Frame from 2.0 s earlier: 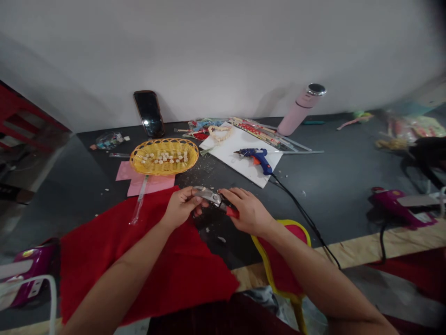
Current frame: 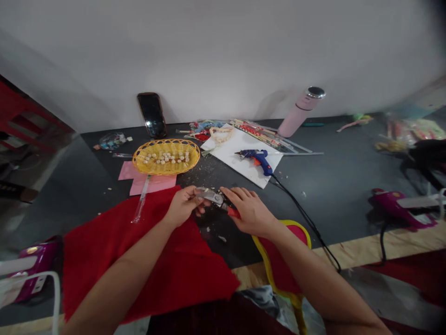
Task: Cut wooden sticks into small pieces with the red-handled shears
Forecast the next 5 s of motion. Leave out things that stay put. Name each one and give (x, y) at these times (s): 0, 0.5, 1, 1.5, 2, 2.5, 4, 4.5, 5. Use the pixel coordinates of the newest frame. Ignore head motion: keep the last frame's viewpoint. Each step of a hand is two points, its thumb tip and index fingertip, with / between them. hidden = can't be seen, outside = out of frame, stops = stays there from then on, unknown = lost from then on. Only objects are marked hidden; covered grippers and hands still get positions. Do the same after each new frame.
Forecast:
red-handled shears: (224, 203) (222, 203) (221, 203) (221, 202) (221, 203) (218, 206) (235, 174) (245, 186) (245, 186)
left hand: (206, 197)/(204, 198) (205, 197)/(202, 200) (205, 197)/(205, 197) (206, 196)/(206, 193) (206, 198)/(205, 198) (207, 199)/(205, 202) (203, 190)/(202, 178) stops
right hand: (232, 212)/(221, 189) (231, 214)/(220, 193) (232, 215)/(221, 193) (232, 213)/(221, 189) (231, 213)/(219, 190) (228, 214)/(218, 199) (232, 175)/(228, 172) (219, 162)/(217, 164) (220, 194)/(217, 195)

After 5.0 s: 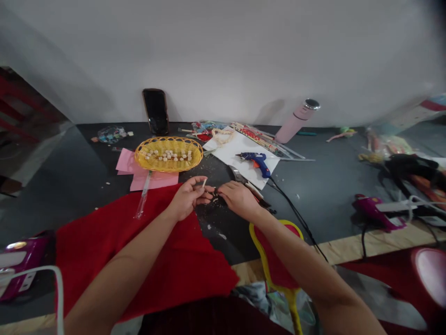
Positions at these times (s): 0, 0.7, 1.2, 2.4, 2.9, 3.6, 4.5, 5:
thin wooden stick: (203, 184) (206, 186) (212, 192) (214, 195) stops
left hand: (207, 188)/(206, 180) (208, 190)/(208, 183) (215, 196)/(213, 193) (216, 198)/(213, 200) (215, 197)/(212, 203) (216, 199)/(212, 204) (216, 198)/(215, 199) (214, 197)/(213, 200)

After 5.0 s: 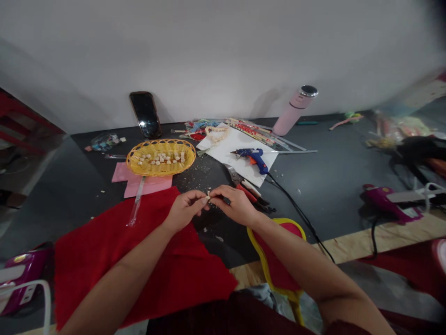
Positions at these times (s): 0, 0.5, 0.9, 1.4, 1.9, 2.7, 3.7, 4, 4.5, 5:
red-handled shears: (242, 185) (242, 185) (242, 185) (242, 185) (242, 185) (242, 185) (246, 171) (225, 186) (218, 195) (217, 196)
thin wooden stick: (207, 198) (208, 201) (205, 202) (208, 202) (209, 202) (206, 196) (201, 192) (194, 186) (192, 186) hidden
left hand: (207, 199)/(208, 202) (210, 203)/(209, 206) (211, 205)/(210, 203) (209, 204)/(207, 206) (209, 204)/(206, 209) (207, 199)/(204, 202) (202, 193)/(202, 196) (195, 188)/(196, 190) stops
right hand: (212, 200)/(209, 199) (213, 200)/(213, 204) (213, 199)/(215, 204) (212, 200)/(215, 206) (213, 201)/(214, 205) (222, 191)/(216, 188) (237, 193)/(234, 184) (232, 201)/(221, 191) (232, 206)/(220, 198) (230, 207)/(220, 200)

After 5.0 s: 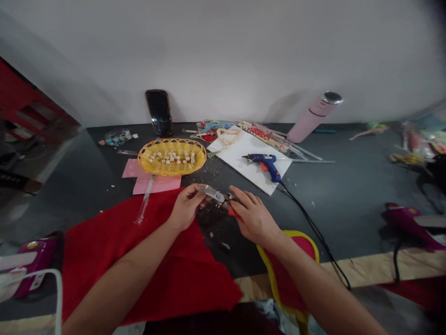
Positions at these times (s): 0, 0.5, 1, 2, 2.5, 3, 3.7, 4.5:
left hand: (207, 192)/(206, 192) (209, 196)/(206, 199) (210, 197)/(208, 197) (210, 199)/(210, 199) stops
right hand: (239, 214)/(229, 205) (240, 217)/(228, 195) stops

